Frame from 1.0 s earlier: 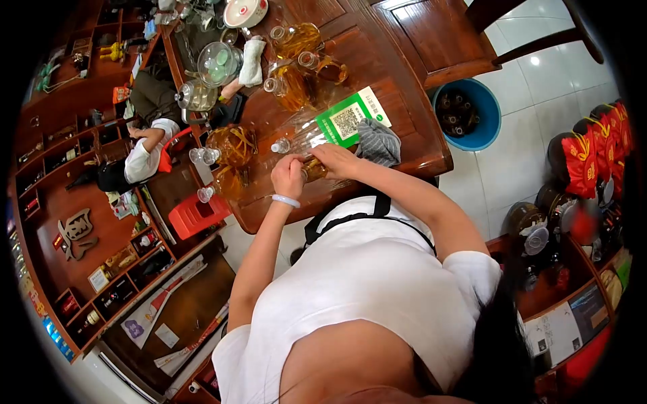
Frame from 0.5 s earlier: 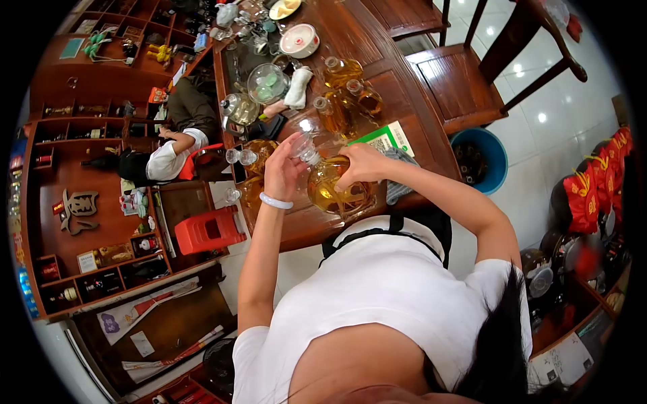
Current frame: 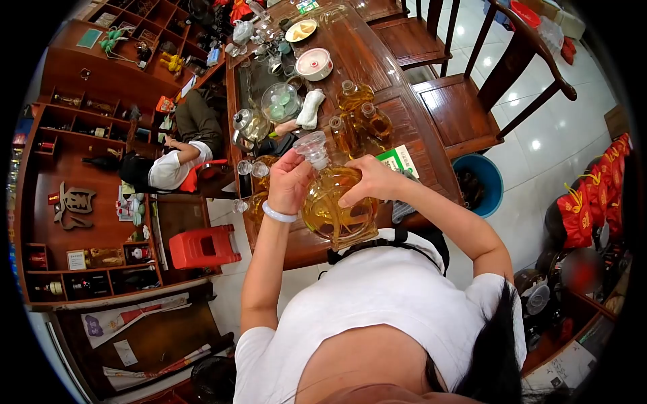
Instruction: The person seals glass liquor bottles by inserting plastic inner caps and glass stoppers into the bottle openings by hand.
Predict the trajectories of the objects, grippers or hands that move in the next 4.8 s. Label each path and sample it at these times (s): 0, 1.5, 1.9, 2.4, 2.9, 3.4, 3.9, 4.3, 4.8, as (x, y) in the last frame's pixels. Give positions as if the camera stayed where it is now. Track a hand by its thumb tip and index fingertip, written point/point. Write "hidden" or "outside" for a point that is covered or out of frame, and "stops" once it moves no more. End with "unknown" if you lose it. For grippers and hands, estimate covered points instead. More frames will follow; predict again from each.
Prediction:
round glass bottle of amber liquor: (337, 204) hidden hidden (327, 203) (328, 203) (346, 210) (356, 209) (347, 206) (342, 213)
clear glass stopper: (311, 146) hidden hidden hidden hidden (346, 209) (337, 196) (329, 184) (317, 165)
left hand: (308, 162)/(311, 143) (354, 220)/(342, 200) (348, 211)/(329, 186) (344, 208)/(333, 188) (345, 208)/(334, 188) (338, 220)/(332, 205) (353, 191)/(347, 199) (338, 177)/(338, 190) (312, 174)/(315, 170)
right hand: (345, 205)/(343, 186) (326, 204)/(340, 200) (342, 210)/(343, 206) (338, 212)/(341, 207) (342, 215)/(343, 206) (359, 188)/(369, 185) (358, 217)/(356, 199) (353, 212)/(359, 200) (341, 213)/(356, 194)

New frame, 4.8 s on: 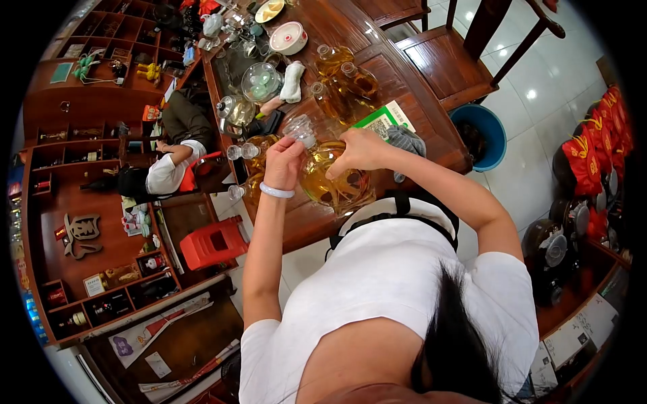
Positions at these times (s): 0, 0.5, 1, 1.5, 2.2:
round glass bottle of amber liquor: (336, 177) (332, 182) (336, 181) (347, 176) (315, 161)
clear glass stopper: (299, 130) (298, 138) hidden hidden (284, 145)
left hand: (296, 140)/(300, 137) (303, 154)/(311, 138) (324, 157)/(325, 169) (333, 162)/(332, 171) (279, 131)/(289, 130)
right hand: (334, 177)/(348, 155) (334, 188)/(349, 163) (346, 188)/(351, 172) (353, 184)/(353, 167) (320, 168)/(329, 152)

